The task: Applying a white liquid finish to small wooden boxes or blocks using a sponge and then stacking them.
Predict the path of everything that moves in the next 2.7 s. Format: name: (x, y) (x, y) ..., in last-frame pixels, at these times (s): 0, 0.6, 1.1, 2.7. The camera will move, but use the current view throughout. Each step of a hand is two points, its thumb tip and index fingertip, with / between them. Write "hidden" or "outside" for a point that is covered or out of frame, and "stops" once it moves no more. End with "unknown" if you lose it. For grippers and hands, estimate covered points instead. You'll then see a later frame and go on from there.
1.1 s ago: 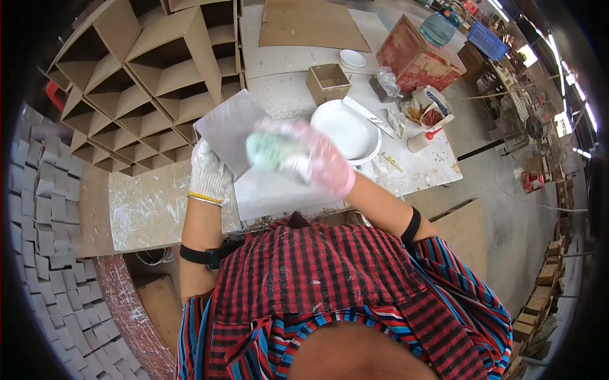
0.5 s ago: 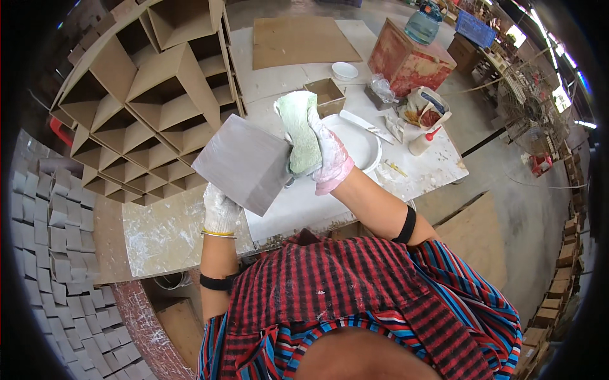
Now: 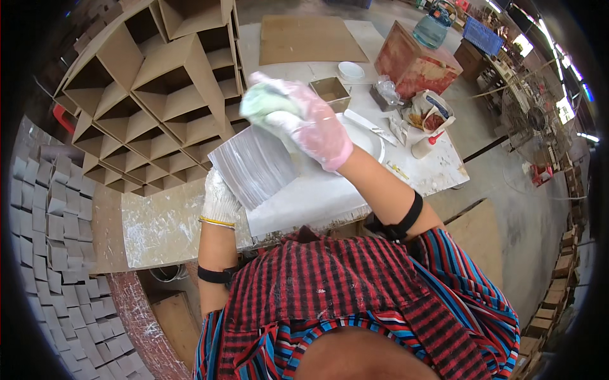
small whitewashed wooden box: (252, 165) (253, 178) (249, 182) (257, 162)
pale green sponge: (266, 105) (227, 146) (222, 184) (294, 116)
left hand: (222, 154)/(238, 148) (228, 157)/(241, 153) (230, 158)/(239, 151) (234, 158)/(242, 146)
right hand: (270, 121)/(257, 90) (231, 159)/(206, 131) (233, 190)/(202, 173) (311, 95)/(283, 92)

